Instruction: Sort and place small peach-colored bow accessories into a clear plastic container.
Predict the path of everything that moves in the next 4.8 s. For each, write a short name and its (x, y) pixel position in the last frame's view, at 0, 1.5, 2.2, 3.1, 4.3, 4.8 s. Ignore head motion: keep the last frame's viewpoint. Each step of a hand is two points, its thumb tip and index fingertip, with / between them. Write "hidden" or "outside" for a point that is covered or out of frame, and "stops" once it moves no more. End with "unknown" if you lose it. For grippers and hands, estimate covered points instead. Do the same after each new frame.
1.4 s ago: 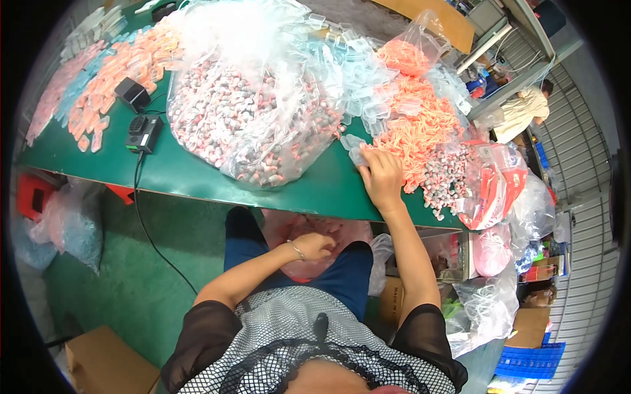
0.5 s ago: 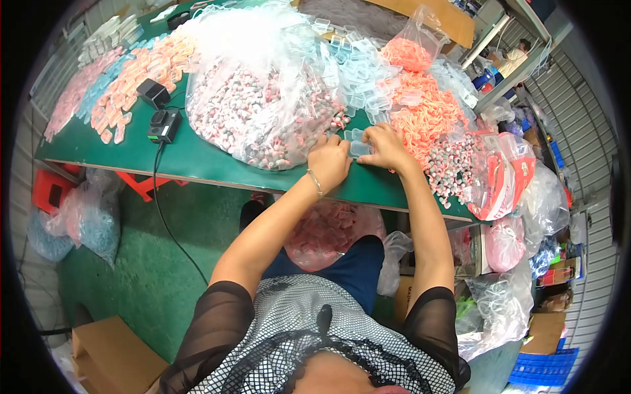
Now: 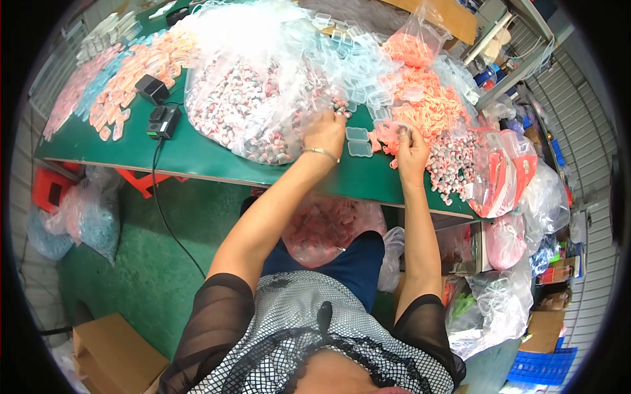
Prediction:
clear hinged plastic case: (359, 142) (359, 142) (359, 142) (359, 142) (359, 142) (364, 156)
clear hinged plastic case: (390, 133) (371, 175) (370, 171) (369, 175) (354, 179) (337, 172)
peach bow-shaped cord bundle: hidden hidden hidden (368, 180) (354, 179) (336, 170)
gray and pink earplug: hidden (347, 173) (369, 184) hidden hidden hidden
left hand: (336, 130)/(338, 123) (345, 173)/(345, 169) (368, 186)/(365, 178) (363, 194)/(364, 175) (347, 184)/(346, 172) (324, 150)/(328, 142)
right hand: (400, 131)/(399, 125) (431, 187)/(436, 184) (377, 186)/(379, 182) (374, 184)/(376, 178) (364, 171)/(363, 161) (366, 151)/(373, 148)

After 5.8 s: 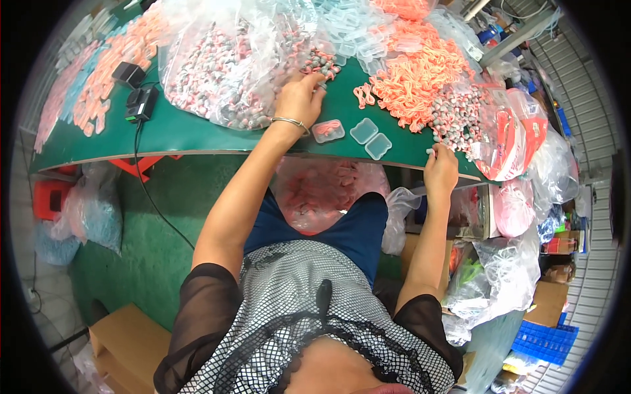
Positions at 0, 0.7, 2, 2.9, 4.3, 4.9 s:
clear hinged plastic case: (371, 139) (373, 137) (375, 140) (367, 135) (353, 135) (357, 136)
peach bow-shaped cord bundle: hidden hidden (363, 98) (369, 140) hidden hidden
gray and pink earplug: (431, 152) (384, 136) hidden hidden hidden hidden
left hand: (315, 90)/(318, 77) (363, 140)/(367, 135) (364, 155)/(368, 139) (358, 156)/(362, 135) (343, 144)/(350, 121) (350, 142)/(349, 124)
right hand: (432, 152)/(435, 144) (390, 137)/(388, 131) (365, 104)/(370, 103) (380, 137)/(380, 132) (353, 142)/(353, 127) (360, 142)/(360, 126)

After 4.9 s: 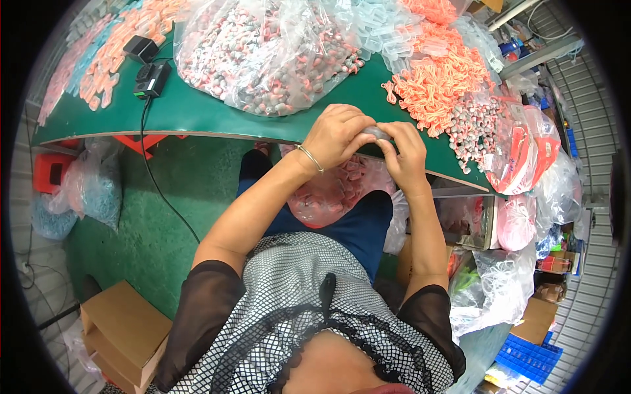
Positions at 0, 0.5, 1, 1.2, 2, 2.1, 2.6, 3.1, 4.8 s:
clear hinged plastic case: (376, 134) (371, 129) (367, 142) (355, 196) hidden hidden hidden hidden hidden
clear hinged plastic case: hidden hidden hidden hidden (355, 112) (367, 116) (353, 124) (364, 126) (374, 133)
clear hinged plastic case: hidden hidden hidden hidden hidden hidden (378, 111) (391, 115) (391, 115)
left hand: (370, 140)/(371, 121) (361, 137)/(370, 111) (359, 153)/(360, 136) (350, 201)/(353, 188) (333, 195)/(332, 191) (344, 191)/(345, 185) (336, 137)/(343, 126) (344, 121)/(355, 110) (367, 144)/(363, 138)
right hand: (379, 141)/(382, 126) (374, 139)/(377, 124) (392, 89)/(389, 78) (389, 63)/(390, 40) (373, 120)/(362, 97) (380, 126)/(369, 101) (374, 142)/(378, 105) (381, 141)/(378, 134) (383, 153)/(382, 149)

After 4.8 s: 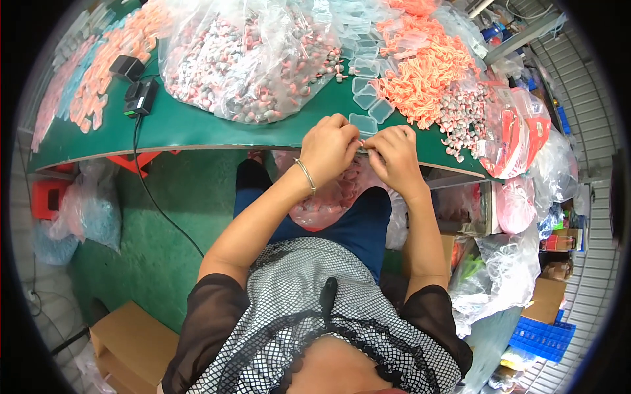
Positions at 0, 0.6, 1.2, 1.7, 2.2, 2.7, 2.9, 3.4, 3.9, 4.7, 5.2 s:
clear hinged plastic case: (363, 131) (360, 134) (361, 134) (361, 134) (363, 141) (363, 152) (363, 186) hidden hidden hidden hidden
clear hinged plastic case: (381, 110) (381, 110) (381, 110) (381, 110) (381, 110) (381, 110) (366, 102) (380, 124) stops
peach bow-shaped cord bundle: hidden (403, 100) (358, 137) (362, 138) (361, 139) hidden hidden hidden hidden hidden hidden
gray and pink earplug: hidden hidden hidden hidden hidden hidden hidden hidden hidden (342, 127) (357, 132)
gray and pink earplug: hidden hidden hidden hidden hidden hidden hidden hidden (431, 134) (424, 144) (383, 133)
left hand: (357, 143)/(353, 137) (354, 154)/(354, 131) (354, 153)/(353, 131) (353, 154)/(354, 132) (354, 148)/(356, 125) (357, 163)/(350, 154) (357, 191)/(353, 183) (353, 177)/(355, 171) (299, 89)/(299, 86) (341, 126)/(344, 120) (376, 133)/(371, 129)
right hand: (374, 149)/(373, 146) (404, 102)/(408, 93) (375, 139)/(375, 133) (374, 126)/(370, 113) (369, 149)/(372, 133) (371, 125)/(377, 109) (370, 112)/(375, 94) (397, 120)/(397, 109) (432, 139)/(433, 134) (426, 144)/(429, 139) (383, 134)/(387, 129)

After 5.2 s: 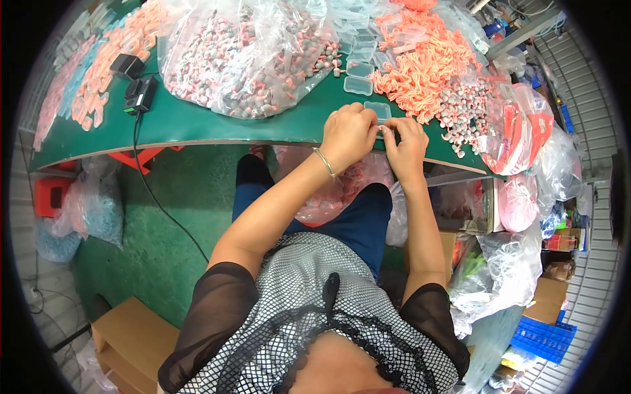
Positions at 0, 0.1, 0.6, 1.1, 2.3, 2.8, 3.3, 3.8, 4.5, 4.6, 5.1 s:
clear hinged plastic case: (379, 118) (376, 117) (375, 123) (366, 125) (368, 124) (370, 127) (369, 130) (353, 188) hidden hidden hidden
clear hinged plastic case: (359, 78) (359, 78) (359, 78) (359, 78) (359, 78) (359, 78) (359, 78) (349, 88) (362, 110) stops
peach bow-shaped cord bundle: hidden hidden (391, 88) (374, 123) (366, 129) (369, 131) (370, 130) hidden hidden hidden hidden
gray and pink earplug: (356, 126) (359, 127) (373, 131) (362, 132) hidden hidden hidden hidden hidden hidden hidden
left hand: (375, 127)/(370, 123) (375, 128)/(370, 123) (371, 143)/(369, 123) (360, 145)/(360, 120) (359, 145)/(363, 117) (361, 145)/(364, 109) (363, 135)/(358, 123) (351, 192)/(344, 185) (334, 74)/(334, 70) (332, 72)/(333, 69) (349, 99)/(348, 93)
right hand: (382, 128)/(386, 124) (384, 127)/(386, 123) (396, 89)/(395, 81) (389, 128)/(386, 121) (378, 130)/(376, 124) (383, 121)/(384, 111) (372, 136)/(374, 123) (364, 107)/(365, 102) (374, 133)/(379, 123) (392, 130)/(396, 123) (445, 137)/(448, 135)

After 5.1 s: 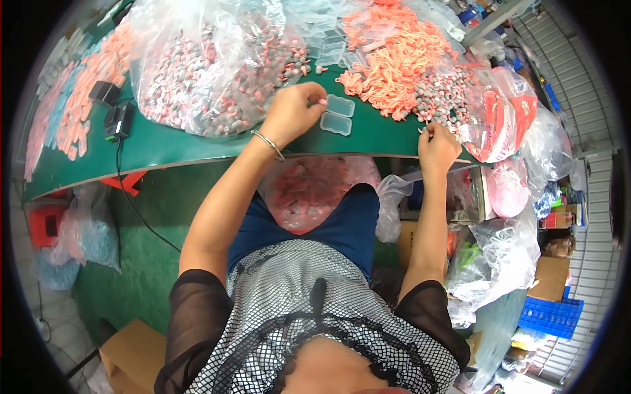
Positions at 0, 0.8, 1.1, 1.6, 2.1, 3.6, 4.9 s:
clear hinged plastic case: (337, 115) (341, 112) (342, 112) (340, 116) (339, 121) (333, 126) (306, 129)
peach bow-shaped cord bundle: hidden hidden hidden (363, 88) (351, 116) (333, 126) (306, 127)
gray and pink earplug: (322, 101) (337, 124) (337, 125) (336, 126) (334, 131) hidden hidden
gray and pink earplug: (424, 130) (344, 125) (343, 123) (344, 127) (341, 133) hidden hidden
left hand: (322, 104)/(321, 98) (333, 131)/(331, 118) (333, 131)/(335, 110) (331, 136)/(330, 114) (327, 142)/(328, 118) (323, 133)/(317, 124) (321, 77)/(322, 73)
right hand: (426, 131)/(428, 129) (349, 126)/(350, 126) (348, 126)/(350, 125) (364, 91)/(365, 84) (362, 121)/(360, 114) (335, 129)/(334, 117) (363, 135)/(362, 121)

